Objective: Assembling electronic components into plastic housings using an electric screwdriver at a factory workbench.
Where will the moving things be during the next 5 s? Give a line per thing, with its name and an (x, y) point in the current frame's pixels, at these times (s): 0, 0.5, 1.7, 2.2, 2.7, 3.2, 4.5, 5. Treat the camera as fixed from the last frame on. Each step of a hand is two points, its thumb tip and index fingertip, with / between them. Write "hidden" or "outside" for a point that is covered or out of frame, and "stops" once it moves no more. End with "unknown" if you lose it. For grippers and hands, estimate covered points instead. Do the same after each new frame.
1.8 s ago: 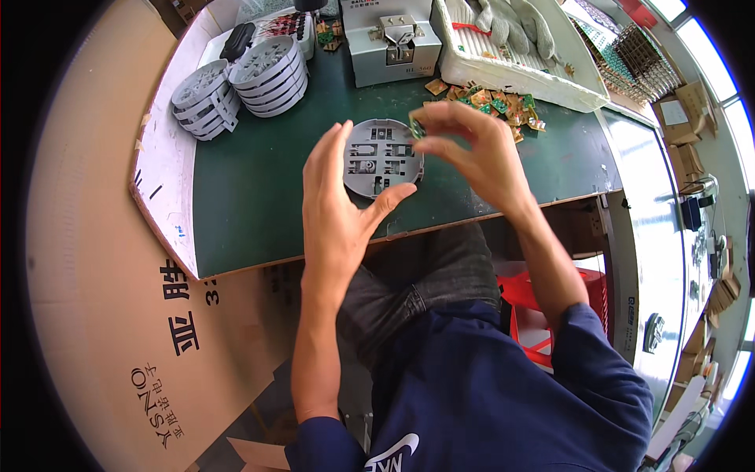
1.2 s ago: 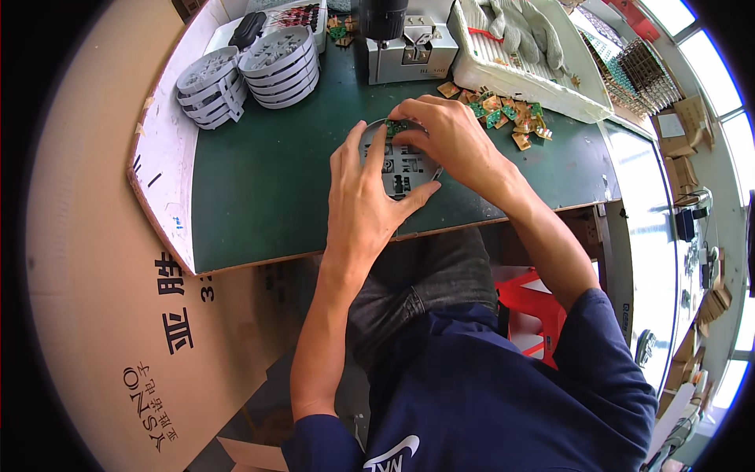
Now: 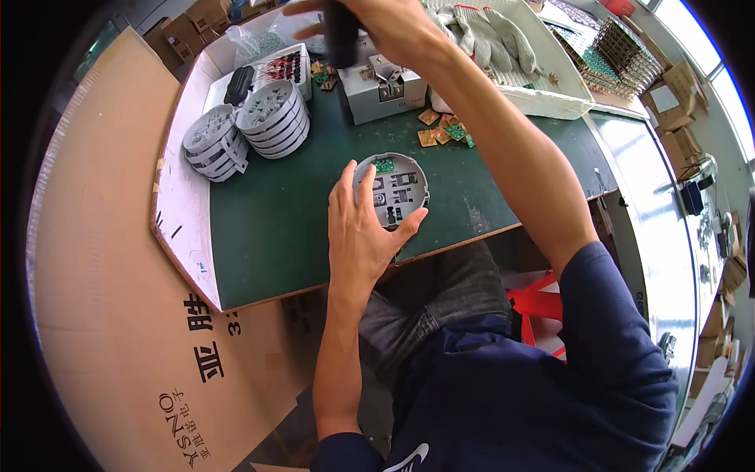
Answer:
round gray plastic housing: (390, 191) (392, 188) (388, 189) (390, 189) (386, 189) (665, 264) stops
black electric screwdriver: (341, 28) (386, 29) (389, 73) (382, 82) (370, 69) (350, 19) (334, 50) (334, 50)
round gray plastic housing: (267, 106) (267, 106) (267, 106) (267, 106) (267, 106) (271, 104) (380, 191) (346, 211)
left hand: (423, 211)/(369, 170) (424, 212)/(370, 170) (422, 211)/(371, 167) (421, 211)/(372, 166) (422, 212)/(366, 168) (293, 111)/(260, 90) (403, 219)/(376, 156) (278, 210)/(345, 164)
right hand: outside outside (342, 56)/(348, 32) (337, 77)/(356, 81) (326, 73)/(345, 73) (313, 59)/(318, 34) (628, 173)/(631, 159) (504, 156)/(514, 146)

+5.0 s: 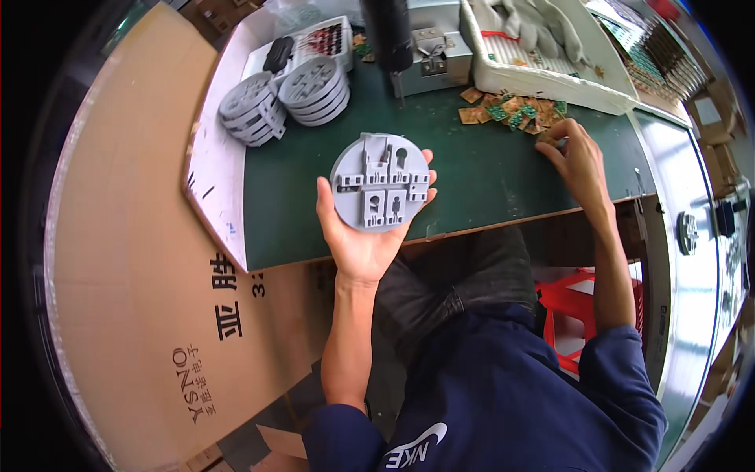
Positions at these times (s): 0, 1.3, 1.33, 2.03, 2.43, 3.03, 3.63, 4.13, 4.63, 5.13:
round gray plastic housing: (380, 182) (369, 197) (378, 194) (421, 168) stops
small green and tan circuit board: (547, 138) (514, 136) (515, 134) (489, 164) (474, 170) (471, 182) (484, 183) (475, 174) (467, 184) (463, 176)
left hand: (311, 176)/(382, 135) (307, 202)/(396, 155) (326, 203)/(402, 156) (474, 183)/(449, 144) (472, 181)/(466, 162) (471, 195)/(455, 177) (455, 193)/(446, 174) (454, 193)/(453, 172) (446, 194)/(445, 180) (449, 197)/(443, 185)
right hand: (543, 143)/(554, 134) (515, 145)/(500, 128) (516, 145)/(501, 128) (487, 177)/(474, 144) (469, 196)/(460, 149) (478, 186)/(466, 160) (478, 190)/(471, 161) (473, 193)/(462, 156) (465, 201)/(452, 168) (463, 192)/(451, 159)

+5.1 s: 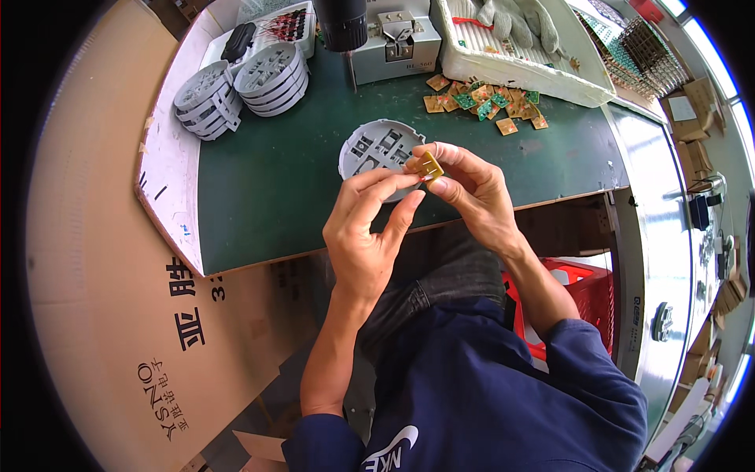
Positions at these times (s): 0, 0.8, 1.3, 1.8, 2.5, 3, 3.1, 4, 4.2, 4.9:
black electric screwdriver: (342, 22) (342, 22) (342, 22) (342, 22) (342, 22) outside outside (377, 27) (371, 32) outside
small green and tan circuit board: (428, 168) (403, 116) (366, 133) (365, 139) (372, 138) stops
left hand: (413, 191)/(406, 177) (415, 202)/(345, 131) (407, 197)/(343, 124) (399, 204)/(349, 134) (409, 197)/(359, 144) stops
right hand: (428, 185)/(415, 150) (414, 135)/(409, 103) (379, 139)/(363, 120) (380, 141)/(369, 125) outside outside outside (323, 12)/(329, 4) (314, 19)/(324, 8) (289, 56)/(309, 39)

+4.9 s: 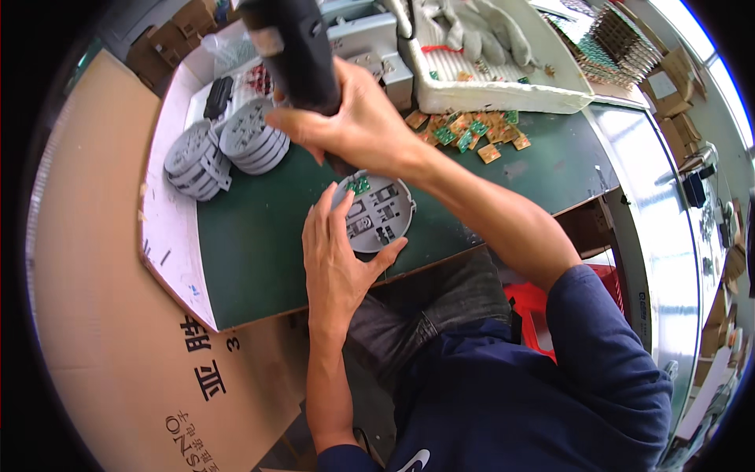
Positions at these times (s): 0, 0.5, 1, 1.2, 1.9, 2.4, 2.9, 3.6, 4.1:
black electric screwdriver: (302, 65) (315, 22) (296, 60) stops
round gray plastic housing: (374, 212) (374, 214) (455, 170) (636, 140) (664, 252) stops
small green and tan circuit board: (359, 185) (359, 185) (453, 141) hidden hidden hidden hidden hidden hidden
round gray plastic housing: (248, 129) (248, 129) (254, 122) (242, 122) (369, 198) (357, 223) (292, 243) (377, 216) (382, 213)
small green and tan circuit board: hidden hidden hidden hidden hidden (489, 144) (442, 169) (426, 166) (425, 195)
right hand: (265, 128)/(282, 104) (303, 126)/(312, 84) (453, 167)/(453, 118) (629, 148)/(637, 123) (489, 161)/(488, 145) (490, 158)/(482, 141) (449, 177)/(441, 155) (433, 185)/(417, 157) (430, 212)/(408, 183)

